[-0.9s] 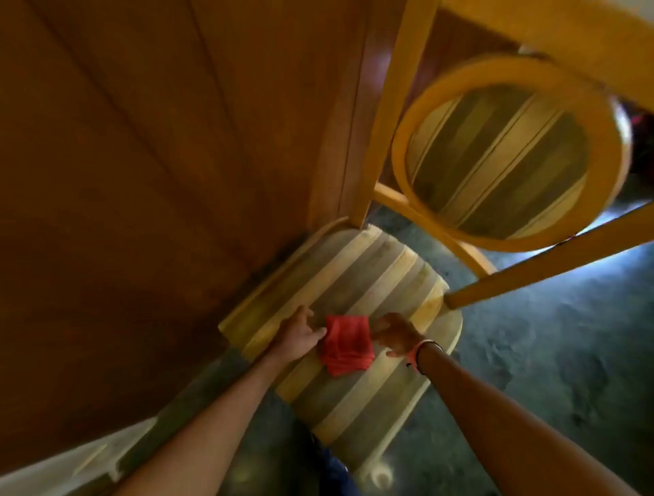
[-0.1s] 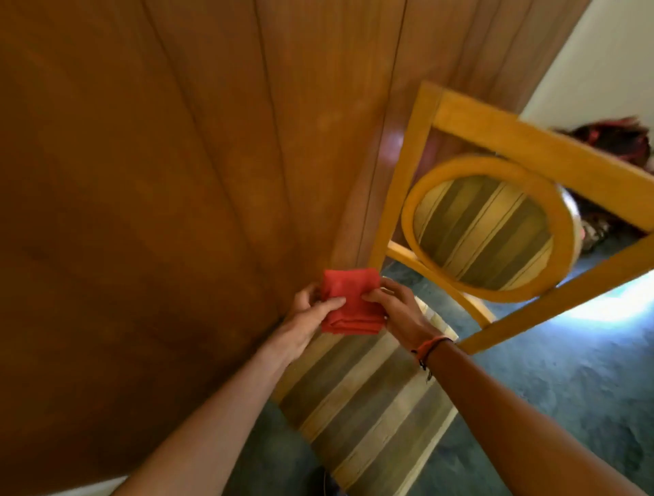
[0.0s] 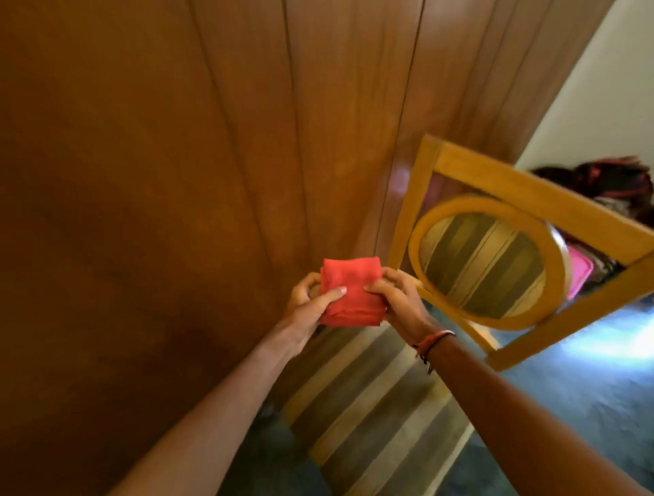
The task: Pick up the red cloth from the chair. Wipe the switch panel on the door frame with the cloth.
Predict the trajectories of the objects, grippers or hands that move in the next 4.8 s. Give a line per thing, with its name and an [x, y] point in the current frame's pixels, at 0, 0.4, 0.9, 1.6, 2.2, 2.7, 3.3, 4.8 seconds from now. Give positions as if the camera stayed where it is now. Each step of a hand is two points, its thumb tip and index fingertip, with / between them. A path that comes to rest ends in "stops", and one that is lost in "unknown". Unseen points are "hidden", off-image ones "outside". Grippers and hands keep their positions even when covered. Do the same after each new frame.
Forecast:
folded red cloth: [352, 291] [78, 96] hidden hidden hidden hidden hidden hidden
left hand: [349, 292]/[335, 284] [60, 108]/outside unknown
right hand: [363, 289]/[360, 279] [144, 102]/[144, 70] unknown

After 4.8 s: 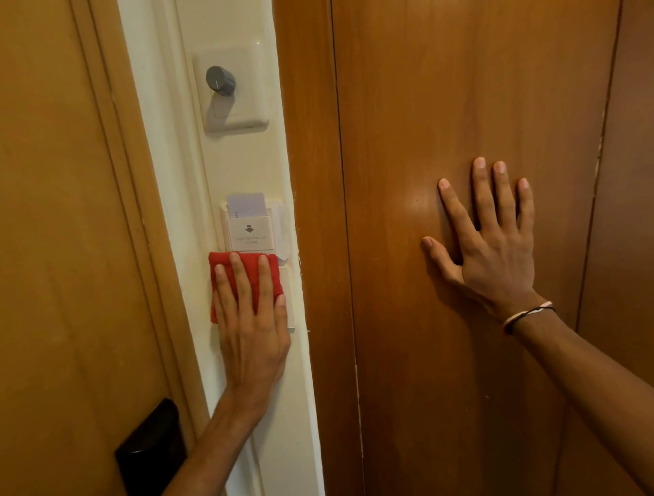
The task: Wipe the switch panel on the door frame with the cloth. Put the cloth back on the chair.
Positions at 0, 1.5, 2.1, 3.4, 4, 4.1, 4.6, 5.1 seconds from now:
folded red cloth: [246, 287] [244, 282] [241, 290] [586, 298] outside outside outside outside
left hand: [277, 297]/[253, 262] [266, 286]/[237, 257] [250, 279]/[202, 253] [581, 296]/[550, 264] outside outside outside outside
right hand: [428, 233]/[454, 176] [426, 238]/[453, 179] [248, 282]/[271, 269] [639, 279]/[628, 276] outside outside outside outside

